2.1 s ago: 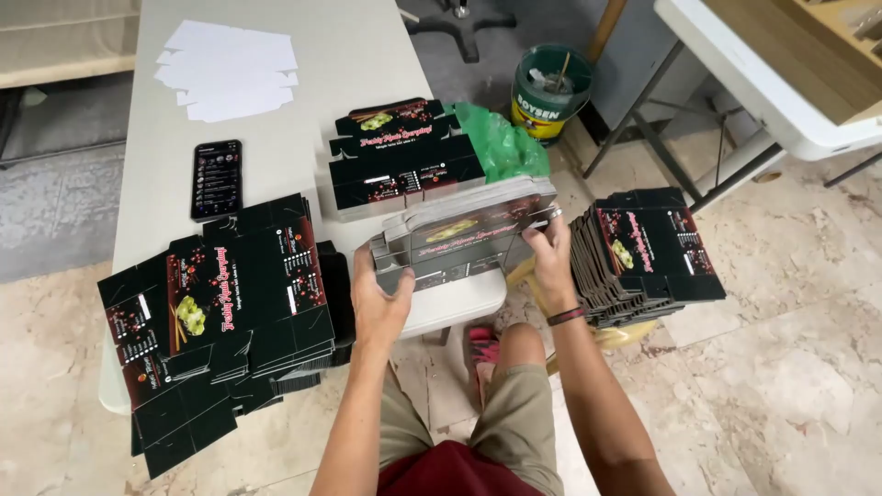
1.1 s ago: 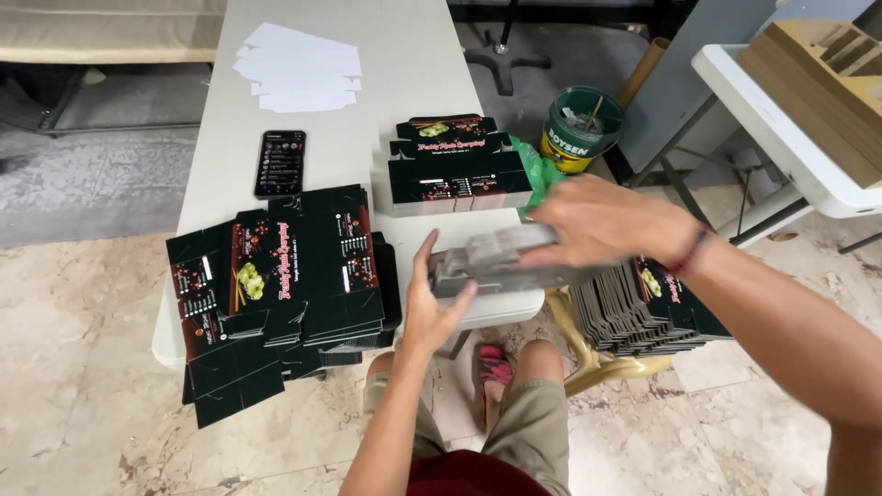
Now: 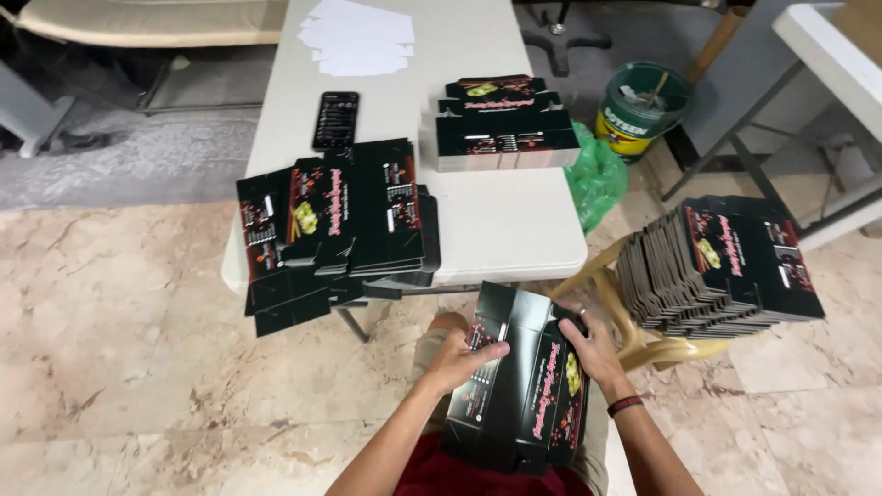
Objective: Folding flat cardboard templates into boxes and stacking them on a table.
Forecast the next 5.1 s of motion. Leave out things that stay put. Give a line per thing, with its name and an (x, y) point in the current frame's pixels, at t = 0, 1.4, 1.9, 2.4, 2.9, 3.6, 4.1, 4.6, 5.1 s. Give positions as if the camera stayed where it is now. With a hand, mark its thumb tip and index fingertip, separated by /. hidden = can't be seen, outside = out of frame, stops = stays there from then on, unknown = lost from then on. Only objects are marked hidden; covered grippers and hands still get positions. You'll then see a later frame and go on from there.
bundle of black printed box templates: (521, 379) (713, 314) (696, 237) (731, 236) stops
bundle of black printed box templates: (356, 209) (356, 209) (356, 209) (354, 208) (356, 181) (566, 194) (558, 190) (556, 194) (624, 223)
left hand: (496, 346)/(469, 358) (720, 274)/(721, 252) (428, 153)/(454, 105) (308, 186)/(277, 195) (316, 209)/(290, 189) (484, 228)/(466, 209) (486, 203)/(491, 188) (487, 203)/(490, 194) (500, 215)/(476, 177)
right hand: (560, 322)/(561, 306) (786, 356)/(772, 345) (739, 273)/(718, 263) (492, 197)/(494, 217) (368, 140)/(387, 137) (625, 217)/(619, 217) (617, 173)/(661, 104) (531, 188)/(591, 176) (676, 211)/(643, 205)

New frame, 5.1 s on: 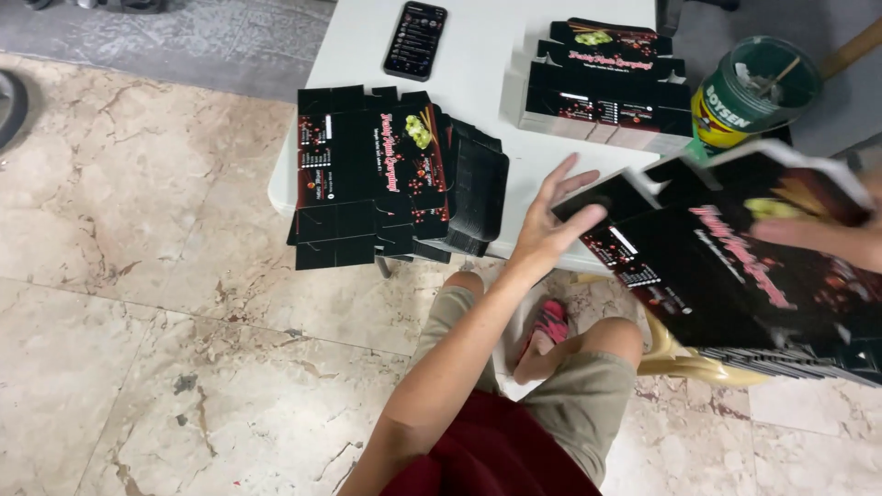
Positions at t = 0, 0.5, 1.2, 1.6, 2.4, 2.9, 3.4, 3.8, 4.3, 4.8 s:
bundle of black printed box templates: (730, 248) (667, 368) (595, 389) (546, 379) (510, 377) (528, 380) (526, 383) (534, 379) (526, 383) (523, 381)
left hand: (598, 211)/(577, 155) (649, 362)/(608, 369) (572, 362)/(549, 362) (510, 357)/(508, 345) (524, 295)/(501, 311) (497, 272)/(484, 312) (496, 276)/(480, 318) stops
right hand: (797, 249)/(756, 230) (707, 370)/(713, 368) (669, 354)/(690, 344) (600, 345)/(614, 342) (525, 352)/(564, 354) (576, 421)/(574, 388) (574, 408)/(570, 393) (587, 417)/(580, 375) (573, 414)/(574, 377) (586, 404)/(571, 371)

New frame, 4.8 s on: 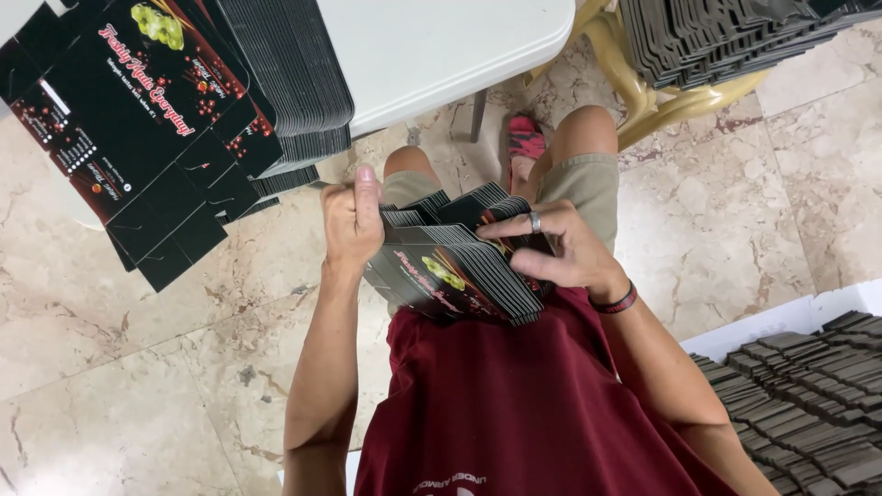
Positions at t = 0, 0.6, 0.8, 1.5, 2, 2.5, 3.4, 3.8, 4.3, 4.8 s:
bundle of black printed box templates: (452, 262) (454, 263) (454, 262) (453, 260) (453, 258) (446, 251) (501, 219) (233, 96) (164, 109) (164, 109)
thin bunch of black box templates: hidden hidden hidden hidden hidden hidden (461, 362) (205, 418) (562, 183) outside
left hand: (359, 176)/(380, 222) (361, 176)/(384, 218) (367, 175)/(387, 216) (369, 174)/(385, 220) (366, 173)/(381, 220) (384, 166)/(385, 225) (414, 352)/(432, 362) (127, 459)/(118, 444) (477, 158)/(454, 149) outside
right hand: (510, 263)/(483, 233) (503, 240)/(490, 206) (504, 253)/(480, 234) (493, 232)/(476, 217) (482, 269)/(476, 215) (498, 240)/(518, 167) (514, 268)/(515, 265) (180, 72)/(178, 40) (768, 177)/(618, 94) outside

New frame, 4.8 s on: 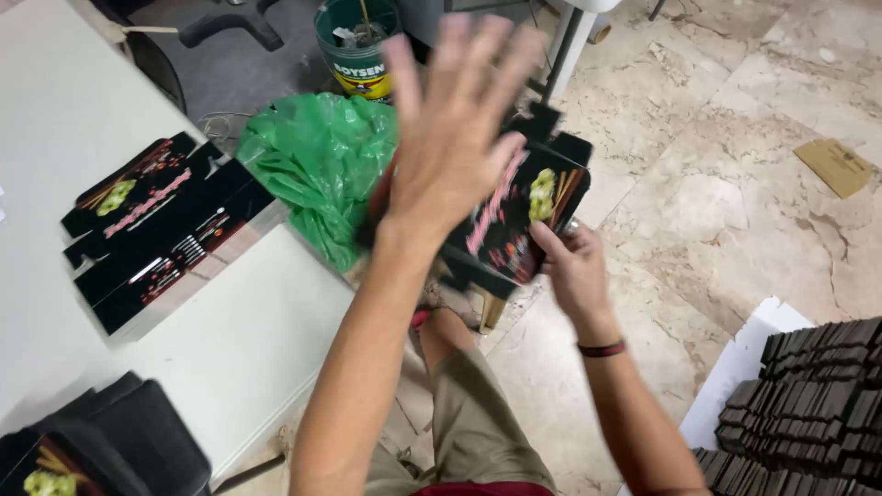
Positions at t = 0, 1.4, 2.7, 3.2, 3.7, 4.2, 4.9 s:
bundle of black printed box templates: hidden (499, 161) (465, 147) (188, 327) (191, 308) (234, 288) (431, 337)
left hand: (515, 138)/(538, 35) (499, 224)/(466, 191) (408, 191)/(359, 132) (102, 367)/(90, 328) (51, 379)/(44, 328) (227, 292)/(211, 269) (383, 369)/(370, 354)
right hand: (529, 221)/(532, 226) (524, 149)/(544, 135) (466, 137)/(483, 127) (199, 339)/(204, 274) (264, 230)/(229, 173) (294, 222)/(289, 206) (475, 335)/(499, 345)

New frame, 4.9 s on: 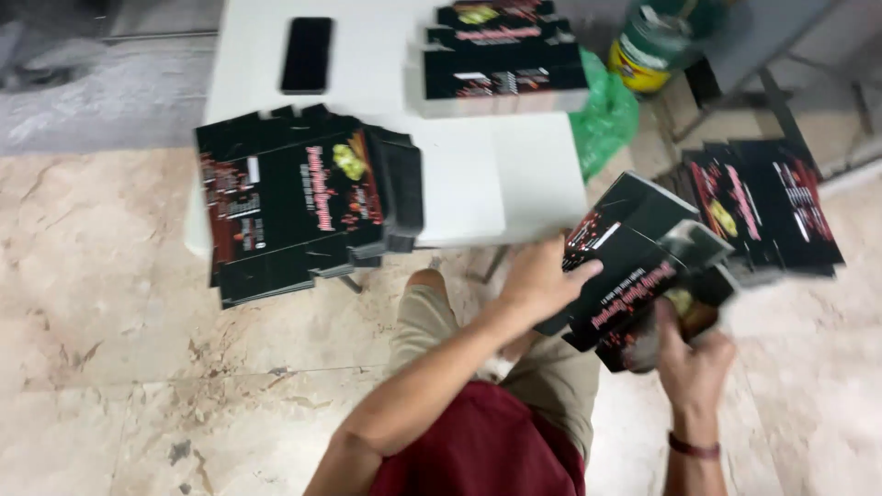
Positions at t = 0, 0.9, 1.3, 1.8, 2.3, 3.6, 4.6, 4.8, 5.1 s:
bundle of black printed box templates: (637, 276) (549, 319) (509, 328) (508, 344) (507, 321) (492, 325) (510, 343) (507, 380) (505, 345)
few black box templates: hidden hidden hidden hidden hidden hidden (505, 337) (630, 307) outside
left hand: (600, 264)/(583, 251) (542, 324)/(510, 296) (438, 319)/(443, 294) (447, 320)/(457, 288) (437, 317)/(444, 283) (429, 322)/(433, 285) (444, 323)/(478, 326) (469, 318)/(489, 330) (459, 318)/(464, 315)
right hand: (664, 304)/(670, 329) (641, 346)/(654, 376) (643, 392)/(638, 367) (626, 395)/(620, 370) (638, 390)/(638, 337) (584, 371)/(593, 325) (583, 352)/(597, 384) (725, 368)/(726, 366) (858, 228)/(846, 221)

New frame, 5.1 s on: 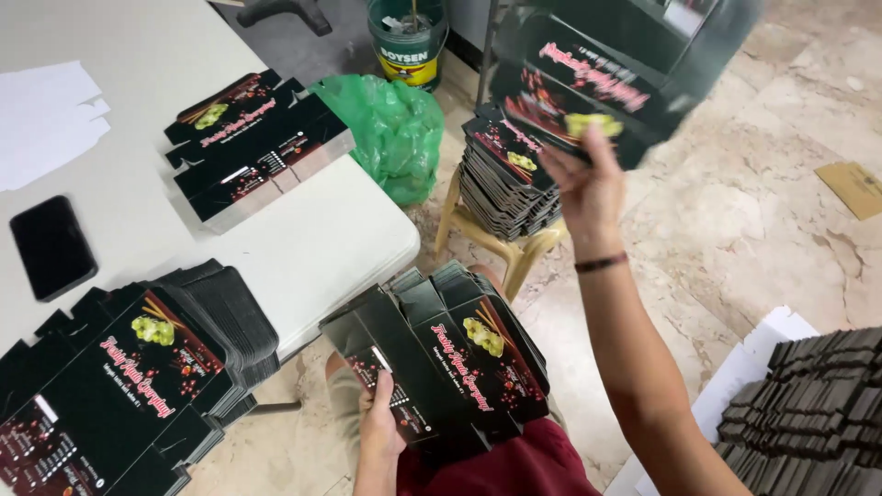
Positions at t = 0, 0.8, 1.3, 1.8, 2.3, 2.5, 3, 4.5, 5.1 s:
bundle of black printed box templates: (441, 365) (214, 376) (108, 406) hidden hidden hidden hidden hidden hidden
large pile of black box templates: (145, 386) (145, 386) (145, 386) (135, 440) (132, 241) (205, 216) (205, 217) (215, 211) (177, 88)
few black box templates: (613, 69) (533, 141) stops
left hand: (384, 375)/(388, 367) (97, 434)/(138, 418) outside outside/(99, 495) (120, 347)/(67, 317) (151, 286)/(55, 221) (152, 270)/(37, 218) (160, 276)/(55, 245) (81, 111)/(69, 108)
right hand: (586, 129)/(580, 126) (315, 337)/(274, 256) (123, 306)/(133, 268) (150, 375)/(195, 310) (250, 197)/(242, 158) (304, 184)/(290, 138) (304, 114)/(286, 87) (297, 148)/(285, 111) (216, 5)/outside

